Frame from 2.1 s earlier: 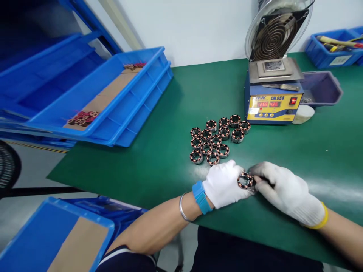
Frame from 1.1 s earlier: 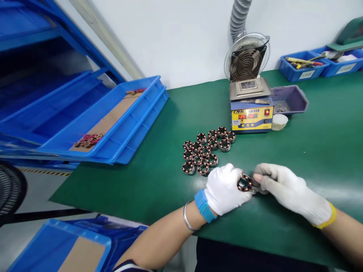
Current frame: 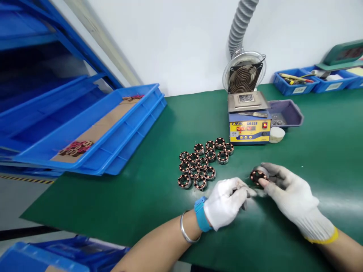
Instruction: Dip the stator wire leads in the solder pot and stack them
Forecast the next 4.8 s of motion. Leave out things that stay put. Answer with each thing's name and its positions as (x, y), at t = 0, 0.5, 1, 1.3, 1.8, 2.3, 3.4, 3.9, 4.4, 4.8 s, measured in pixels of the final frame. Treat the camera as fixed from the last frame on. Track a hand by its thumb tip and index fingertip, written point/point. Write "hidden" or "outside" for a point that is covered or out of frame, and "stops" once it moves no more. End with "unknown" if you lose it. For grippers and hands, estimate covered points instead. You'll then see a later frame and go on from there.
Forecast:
copper-wound stator: (259, 176) (260, 176) (261, 176) (261, 176) (258, 178) (272, 121) (247, 85) (241, 113) (247, 84) (244, 87)
left hand: (245, 187)/(248, 197) (240, 177)/(245, 181) (246, 182)/(242, 188) (227, 176)/(227, 187) (238, 200)/(242, 205) (258, 193)/(254, 194) (265, 201)/(262, 198) (253, 185)/(245, 164) (253, 183)/(244, 162) (255, 185)/(247, 164)

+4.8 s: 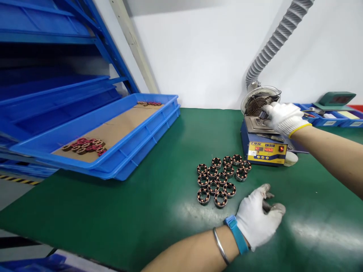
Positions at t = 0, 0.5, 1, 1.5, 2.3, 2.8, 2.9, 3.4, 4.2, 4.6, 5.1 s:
copper-wound stator: (264, 115) (263, 150) (258, 184) (271, 115) (270, 130) (272, 201) (264, 193) (267, 196) (269, 202) (272, 205) (273, 206)
left hand: (283, 208)/(269, 186) (277, 203)/(255, 174) (262, 195)/(246, 172) (279, 210)/(256, 177) (276, 205)/(259, 178) (287, 215)/(271, 190) (278, 205)/(261, 187) (280, 206)/(261, 189) (286, 208)/(269, 201) (292, 212)/(277, 207) (270, 194)/(282, 204)
right hand: (263, 121)/(265, 109) (259, 155)/(258, 145) (259, 184)/(258, 187) (268, 116)/(274, 112) (268, 129)/(268, 125) (280, 194)/(270, 177) (281, 205)/(273, 188) (280, 200)/(273, 198) (290, 210)/(283, 207) (293, 214)/(285, 209) (291, 217)/(284, 211)

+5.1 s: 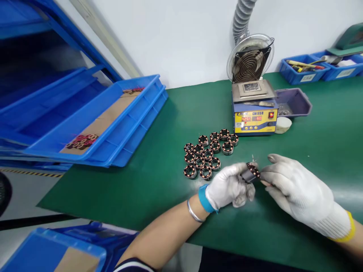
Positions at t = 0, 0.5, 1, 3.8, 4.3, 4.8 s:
copper-wound stator: (251, 173) (250, 174) (248, 174) (275, 55) (268, 66) (262, 75)
left hand: (246, 163)/(264, 171) (267, 180)/(253, 161) (244, 156)/(258, 169) (255, 177)/(248, 186) (255, 179)/(250, 187) (254, 180)/(248, 188)
right hand: (268, 181)/(260, 177) (269, 177)/(264, 176) (265, 183)/(259, 181) (274, 56)/(275, 53) unknown

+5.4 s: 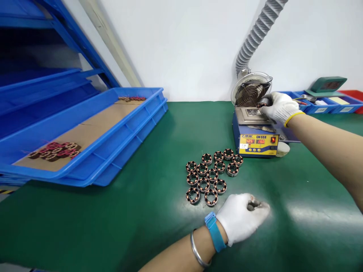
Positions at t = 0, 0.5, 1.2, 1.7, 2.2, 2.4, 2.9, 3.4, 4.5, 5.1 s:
copper-wound stator: (265, 103) (273, 98) (303, 177) (308, 180) stops
copper-wound stator: (233, 169) (233, 169) (237, 179) (254, 203) (262, 204) (263, 202) (268, 198) (270, 200) (284, 157) (256, 96)
left hand: (267, 208)/(260, 218) (268, 210)/(262, 218) (243, 185)/(239, 180) (256, 205)/(253, 201) (273, 211)/(263, 184) (272, 211)/(260, 182) (259, 196)/(254, 202) (254, 199)/(253, 208) (274, 214)/(269, 222) (280, 217)/(272, 223)
right hand: (260, 108)/(265, 102) (267, 102)/(276, 101) (308, 177)/(299, 174) (264, 216)/(256, 196) (274, 208)/(262, 187) (272, 206)/(265, 188) (273, 202)/(268, 185) (277, 204)/(271, 188) (287, 160)/(287, 144) (253, 105)/(257, 98)

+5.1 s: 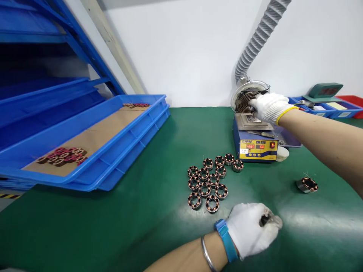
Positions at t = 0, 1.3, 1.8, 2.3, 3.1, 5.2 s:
copper-wound stator: (255, 104) (258, 120) (252, 184) (255, 149) (258, 114) (323, 188)
copper-wound stator: (238, 165) (238, 165) (238, 165) (238, 165) (238, 165) (263, 208)
left hand: (280, 223)/(272, 229) (265, 198)/(261, 190) (254, 191)/(247, 175) (258, 194)/(257, 187) (262, 199)/(262, 190) (261, 221)/(255, 189)
right hand: (251, 112)/(256, 105) (258, 117)/(262, 106) (259, 183)/(252, 184) unknown

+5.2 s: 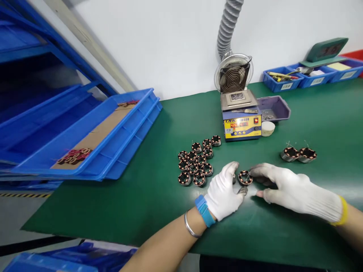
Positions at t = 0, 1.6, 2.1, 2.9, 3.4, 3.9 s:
copper-wound stator: (245, 178) (245, 184) (244, 180) (250, 173) (251, 173) (256, 129)
left hand: (243, 189)/(237, 163) (254, 187)/(243, 175) (252, 187)/(248, 165) (245, 177)/(240, 184) (249, 180)/(244, 192) (254, 188)/(252, 191)

